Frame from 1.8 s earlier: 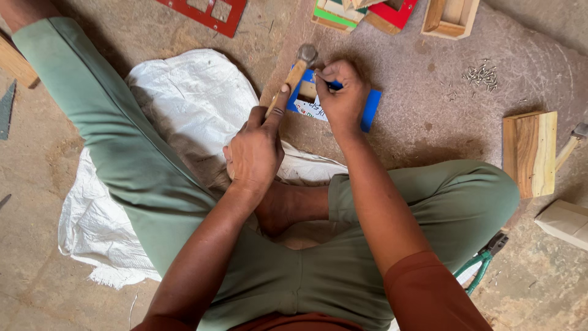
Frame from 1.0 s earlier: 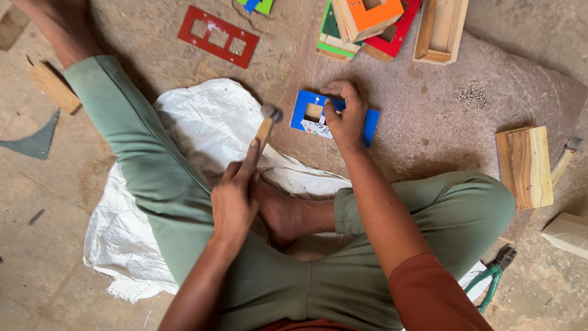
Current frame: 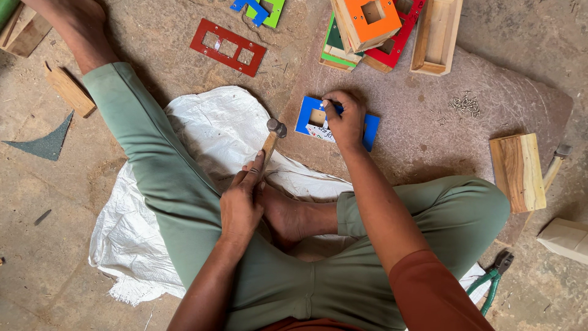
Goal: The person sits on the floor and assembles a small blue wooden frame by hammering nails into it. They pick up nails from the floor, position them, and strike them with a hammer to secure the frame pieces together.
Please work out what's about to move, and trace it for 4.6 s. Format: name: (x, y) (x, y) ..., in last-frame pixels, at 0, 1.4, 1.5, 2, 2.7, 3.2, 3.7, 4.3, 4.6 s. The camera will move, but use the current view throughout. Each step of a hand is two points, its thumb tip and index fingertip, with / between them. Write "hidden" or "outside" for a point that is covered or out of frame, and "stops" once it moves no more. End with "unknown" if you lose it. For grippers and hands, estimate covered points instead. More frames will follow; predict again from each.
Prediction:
ball-peen hammer with wooden handle: (268, 147) (305, 110) (305, 109) (303, 112) (301, 110) (300, 114) (299, 114) (301, 110) (301, 109)
left hand: (258, 186)/(260, 152) (287, 153)/(301, 117) (289, 152)/(300, 116) (283, 156)/(299, 116) (284, 154)/(298, 115) (282, 156)/(297, 119) (285, 157)/(295, 121) (297, 161)/(298, 121) (297, 161)/(300, 120)

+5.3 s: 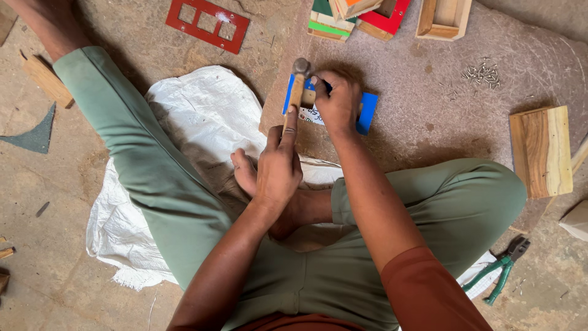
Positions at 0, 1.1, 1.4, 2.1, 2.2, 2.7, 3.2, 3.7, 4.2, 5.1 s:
ball-peen hammer with wooden handle: (296, 94) outside outside outside (185, 3) stops
left hand: (290, 153)/(288, 108) (109, 258)/(69, 236) (90, 242)/(61, 203) outside outside outside outside outside outside outside
right hand: (316, 78)/(317, 77) (352, 67)/(349, 50) (372, 21)/(367, 16) outside outside outside outside outside unknown

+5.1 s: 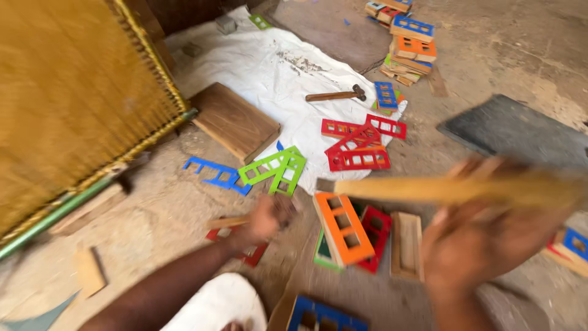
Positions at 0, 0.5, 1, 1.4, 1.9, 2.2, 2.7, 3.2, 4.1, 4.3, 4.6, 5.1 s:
cross-peen hammer with pale handle: (441, 190) outside (239, 305) (234, 322) (235, 323) (235, 322) (285, 309) stops
left hand: (290, 210)/(290, 210) (266, 328)/(283, 330) (245, 320)/(233, 302) outside outside outside outside/(277, 313) outside/(284, 313) stops
right hand: (474, 208)/(510, 192) outside (316, 292)/(318, 285) (315, 286)/(315, 281) (312, 286)/(313, 282) (312, 284)/(313, 282) (312, 286)/(312, 283) stops

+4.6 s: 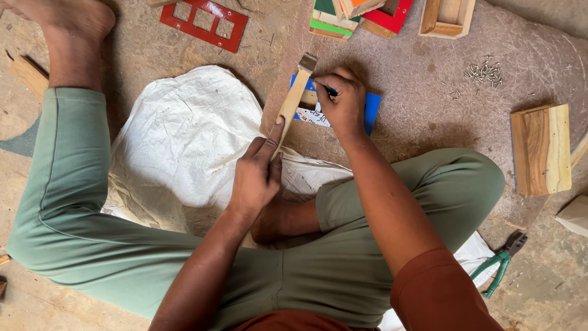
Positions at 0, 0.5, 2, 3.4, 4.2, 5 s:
cross-peen hammer with pale handle: (289, 107) (290, 110) (285, 107) (278, 107) (273, 115) (267, 96)
left hand: (275, 160)/(279, 117) (277, 158)/(282, 115) (272, 159)/(276, 124) (265, 154)/(272, 109) (261, 163)/(263, 140) (260, 151)/(257, 110)
right hand: (317, 84)/(318, 81) (317, 84)/(318, 81) (311, 124)/(320, 79) (309, 124)/(318, 77) (309, 125)/(320, 78) (305, 119)/(316, 74)

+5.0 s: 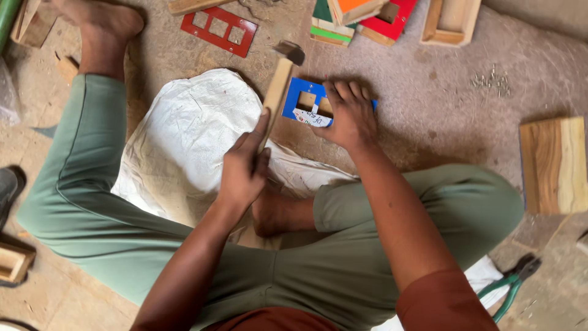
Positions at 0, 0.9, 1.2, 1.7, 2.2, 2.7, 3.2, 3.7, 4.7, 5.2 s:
cross-peen hammer with pale handle: (274, 99) (261, 91) (267, 91) (243, 147) (228, 146) (235, 154) (267, 149) (244, 160) stops
blue-topped wooden frame: (329, 106) (329, 106) (329, 106) (329, 106) (329, 106) (329, 106) (329, 85) (337, 84) (338, 83) (339, 78)
small nail: hidden hidden hidden hidden hidden (446, 87) (320, 102) (382, 94) (354, 93) (308, 83)
left hand: (265, 153)/(264, 113) (257, 143)/(262, 103) (260, 151)/(268, 109) (241, 179)/(239, 145) (231, 172)/(224, 137) (240, 190)/(234, 156) (278, 182)/(275, 150) (285, 125)/(289, 62) (297, 89)/(309, 39) (297, 94)/(305, 33)
right hand: (314, 126)/(326, 82) (308, 120)/(316, 74) (309, 121)/(318, 76) (314, 122)/(328, 74) (454, 89)/(454, 81) (442, 82)/(444, 79) (320, 103)/(322, 97) (384, 95)/(385, 89) (358, 90)/(359, 88) (308, 86)/(309, 81)

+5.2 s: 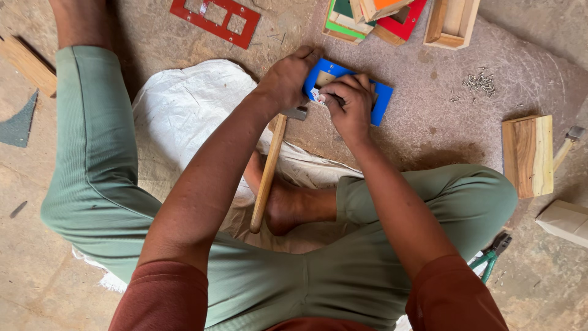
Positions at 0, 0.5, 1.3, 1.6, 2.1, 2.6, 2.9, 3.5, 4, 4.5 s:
cross-peen hammer with pale handle: (271, 164) (271, 164) (274, 162) (270, 159) (278, 144) (300, 133) (301, 133) (300, 136) (298, 131) (281, 149)
left hand: (305, 104)/(320, 46) (306, 103)/(319, 47) (278, 183)/(249, 147) (270, 174)/(253, 143) (277, 176)/(268, 139) (285, 168)/(293, 131) (283, 169)/(292, 132) (280, 172)/(290, 133) (279, 172)/(286, 133) (268, 177)/(268, 142)
right hand: (320, 98)/(322, 93) (318, 99)/(319, 94) (320, 102)/(321, 96) (318, 103)/(320, 97) (321, 102)/(322, 98) (321, 104)/(323, 101) (322, 102)/(323, 100) (321, 104)/(322, 102) (321, 105)/(323, 105) (322, 108)/(328, 105)

